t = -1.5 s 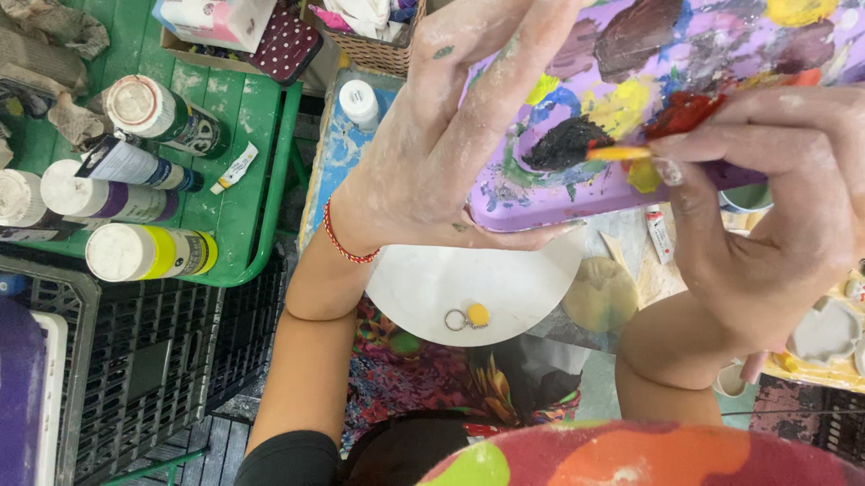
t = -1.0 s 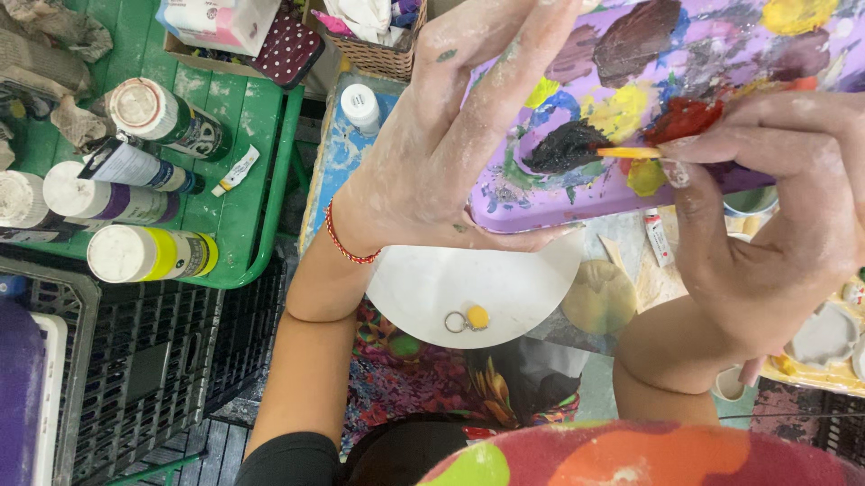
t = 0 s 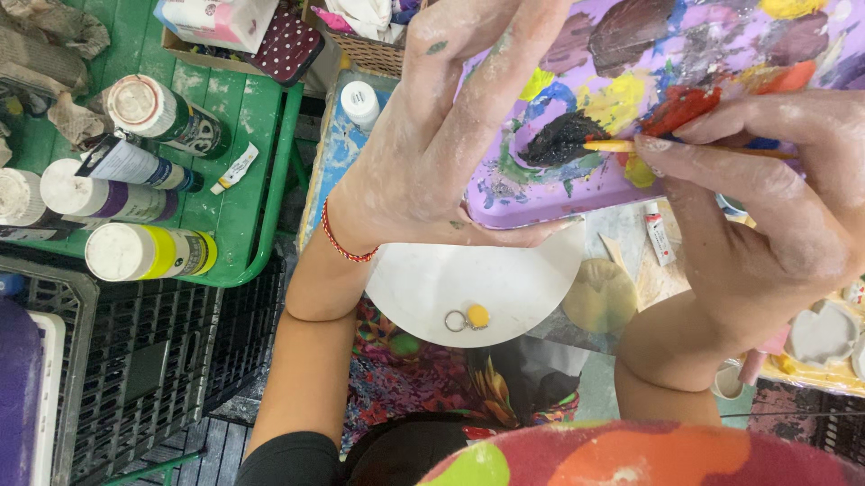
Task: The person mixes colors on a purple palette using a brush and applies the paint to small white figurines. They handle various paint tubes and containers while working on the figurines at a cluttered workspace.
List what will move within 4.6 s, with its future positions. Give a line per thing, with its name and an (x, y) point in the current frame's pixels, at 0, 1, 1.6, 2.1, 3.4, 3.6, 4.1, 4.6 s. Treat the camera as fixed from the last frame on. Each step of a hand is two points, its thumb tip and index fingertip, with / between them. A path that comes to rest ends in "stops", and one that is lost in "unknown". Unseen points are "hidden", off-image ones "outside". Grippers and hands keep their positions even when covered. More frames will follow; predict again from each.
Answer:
purple paint palette: (679, 81) (664, 91) (655, 95) (658, 99) (654, 98) stops
yellow paintbrush: (669, 147) (660, 156) (657, 162) (653, 168) (656, 169) (648, 173) (652, 173) (644, 171)
left hand: (522, 215)/(525, 35) (517, 218)/(523, 49) (515, 227)/(537, 48) (519, 220)/(535, 57) (511, 227)/(517, 53) stops
right hand: (672, 168)/(664, 149) (659, 172)/(662, 156) (636, 175)/(649, 166) (638, 182)/(645, 171) (666, 181)/(657, 173) (633, 179)/(649, 175) (645, 175)/(648, 170) (641, 180)/(640, 173)

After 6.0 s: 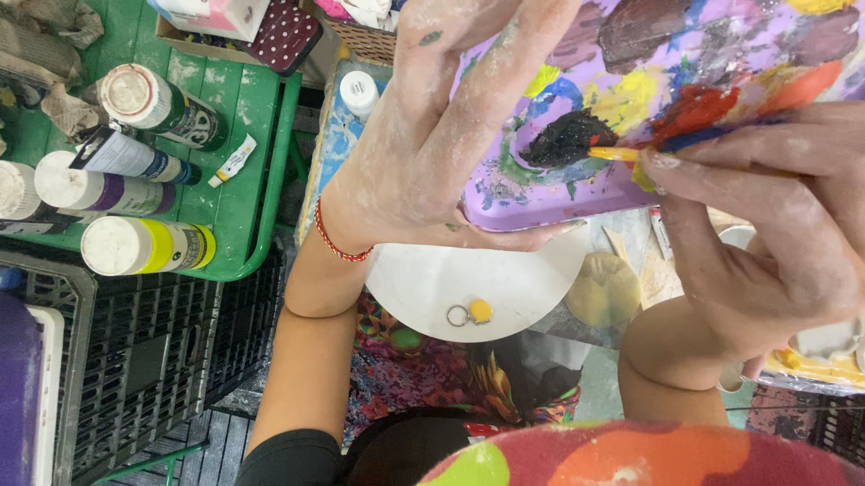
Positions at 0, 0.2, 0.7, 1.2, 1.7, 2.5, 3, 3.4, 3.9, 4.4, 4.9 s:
purple paint palette: (684, 78) (684, 78) (687, 81) (675, 74) (679, 69) (692, 77) (685, 80) (682, 81) (685, 94) stops
left hand: (519, 210)/(532, 22) (520, 209)/(533, 27) (522, 214)/(534, 36) (522, 218)/(534, 19) (519, 213)/(549, 10) (525, 215)/(549, 22) (522, 216)/(550, 28) (525, 213)/(547, 28) (527, 218)/(556, 39) (525, 222)/(550, 33) (533, 233)/(564, 38)
right hand: (679, 168)/(675, 162) (679, 164)/(672, 158) (665, 168)/(671, 155) (662, 162)/(671, 152) (666, 160)/(670, 143) (681, 151)/(678, 139) (659, 165)/(659, 150) (658, 172)/(659, 149) (661, 165)/(666, 157) (667, 171)/(680, 160) (663, 169)/(666, 159)

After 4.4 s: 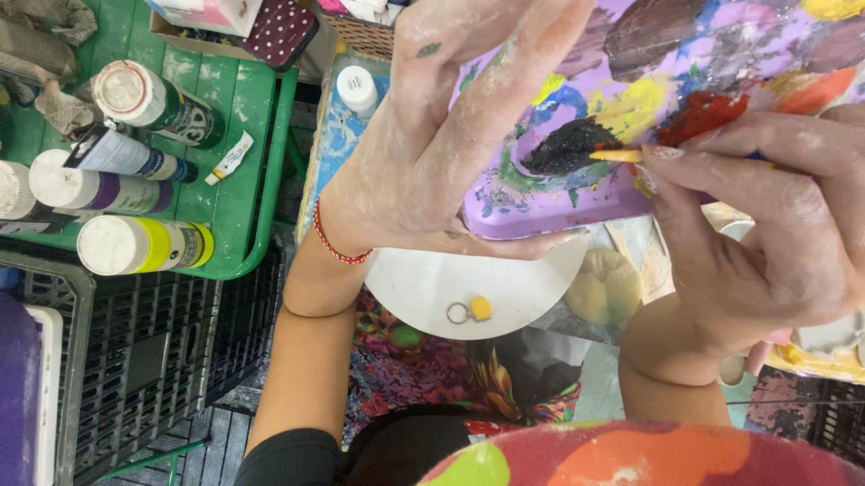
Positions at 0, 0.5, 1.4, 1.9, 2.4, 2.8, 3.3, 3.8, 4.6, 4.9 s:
yellow paintbrush: (669, 158) (670, 162) (671, 162) (672, 163) (673, 169) (674, 176) (677, 178) (676, 185) (653, 172) (682, 150)
left hand: (521, 219)/(544, 28) (529, 231)/(558, 32) (523, 227)/(558, 47) (522, 220)/(564, 43) (534, 236)/(571, 35) (522, 218)/(563, 43) (527, 226)/(563, 32) (533, 226)/(554, 33) (530, 218)/(559, 39) (538, 223)/(563, 10)
right hand: (665, 167)/(678, 156) (661, 165)/(664, 154) (655, 163)/(659, 161) (650, 159)/(665, 159) (642, 167)/(650, 170) (638, 176)/(643, 177) (664, 186)/(693, 168) (677, 187)/(698, 167) (654, 169)/(674, 155) (688, 173)/(713, 151)

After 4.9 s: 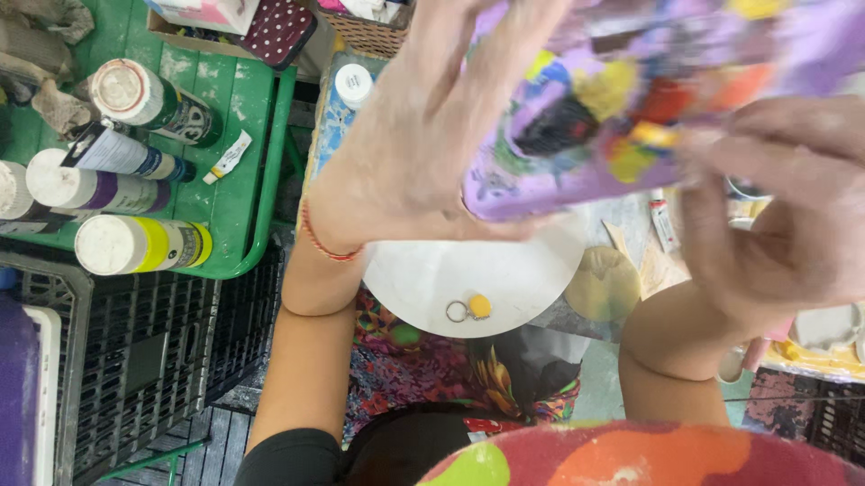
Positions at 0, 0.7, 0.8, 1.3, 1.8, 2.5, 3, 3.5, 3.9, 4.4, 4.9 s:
purple paint palette: (655, 74) (517, 190) (518, 194) (493, 226) stops
yellow paintbrush: (669, 138) outside outside (795, 230) (759, 225) (794, 225) (791, 238) outside (765, 386) (701, 399) (706, 401)
crumpled white tissue: hidden (621, 95) (621, 95) (621, 95) (621, 95) (621, 95) (663, 116) (721, 146) (748, 348) (716, 395) (633, 339)
left hand: (531, 212)/outside (448, 221)/(570, 109) (451, 217)/(571, 107) (440, 265)/(509, 155) (466, 267)/(509, 162) (618, 161)/(657, 141) (579, 117)/(588, 104) (690, 168)/(726, 129) (695, 357)/(736, 302) (684, 405)/(713, 370) (651, 380)/(672, 352)
right hand: (676, 160)/(698, 137) outside outside (821, 228)/(826, 230) (792, 229)/(792, 233) (799, 246)/(796, 242) (800, 244)/(801, 242) outside (808, 410)/(805, 403) (721, 411)/(755, 426) (753, 427)/(767, 426)

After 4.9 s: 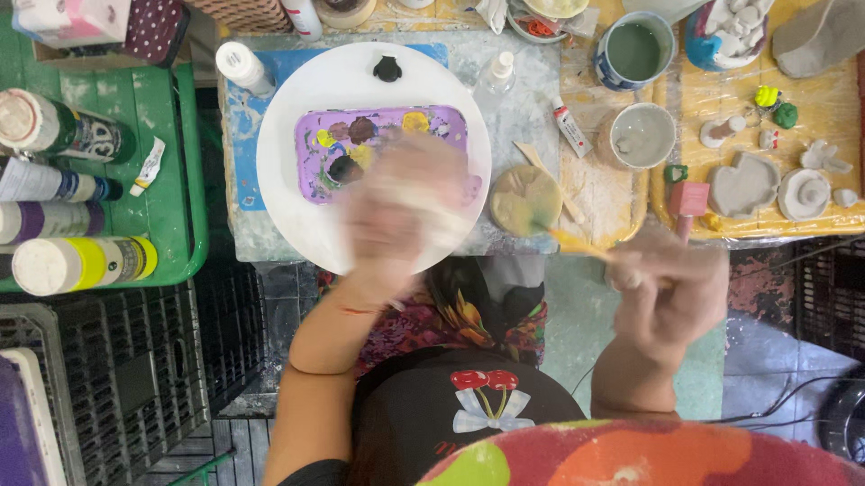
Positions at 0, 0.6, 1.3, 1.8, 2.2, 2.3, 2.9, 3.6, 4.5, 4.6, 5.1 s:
yellow paintbrush: (595, 251) (598, 272) (582, 284) (624, 283) (600, 281) (587, 275) (572, 258) (574, 281) (734, 127) (670, 172) (587, 241)
crumpled white tissue: (426, 205) (539, 244) (518, 270) (492, 254) (517, 239) (523, 239) (540, 252) (517, 239) (542, 173) (544, 184) (544, 227)
left hand: (463, 238)/(492, 208) (525, 267)/(543, 225) (528, 289)/(536, 260) (502, 270)/(494, 230) (515, 257)/(511, 217) (520, 255)/(517, 224) (526, 274)/(528, 241) (506, 254)/(496, 230) (527, 206)/(530, 165) (528, 217)/(529, 181) (530, 256)/(529, 215)
right hand: (636, 260)/(651, 255) (656, 277)/(665, 272) (624, 276)/(636, 273) (669, 282)/(679, 274) (625, 296)/(653, 278) (620, 289)/(638, 275) (596, 279)/(630, 270) (590, 299)/(627, 299) (708, 108)/(715, 113) (707, 188)/(722, 195) (606, 260)/(651, 273)

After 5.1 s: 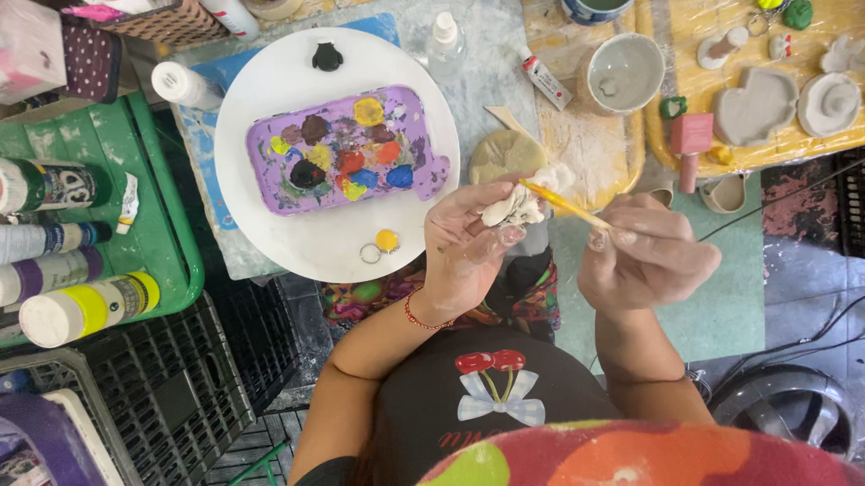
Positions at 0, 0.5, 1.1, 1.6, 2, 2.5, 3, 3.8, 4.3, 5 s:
yellow paintbrush: (574, 209) (586, 225) (589, 229) (600, 236) (605, 241) (605, 240) (599, 235) (587, 233) hidden hidden
crumpled white tissue: (524, 201) (515, 212) (513, 214) (517, 234) (518, 235) (506, 229) (509, 224) (505, 220) (498, 150) (500, 163)
left hand: (514, 235)/(506, 190) (503, 247)/(496, 203) (500, 249)/(492, 207) (512, 265)/(502, 229) (511, 265)/(500, 230) (491, 257)/(481, 220) (500, 255)/(492, 217) (498, 250)/(489, 215) (480, 183)/(481, 147) (482, 199)/(480, 164)
right hand: (598, 227)/(648, 236) (608, 239)/(660, 245) (614, 239)/(655, 232) (644, 242)/(668, 232) (647, 242)/(667, 240) (650, 242)/(669, 238) (633, 253)/(635, 232) (603, 245)/(644, 245) (707, 67)/(714, 78) (754, 94)/(729, 90)

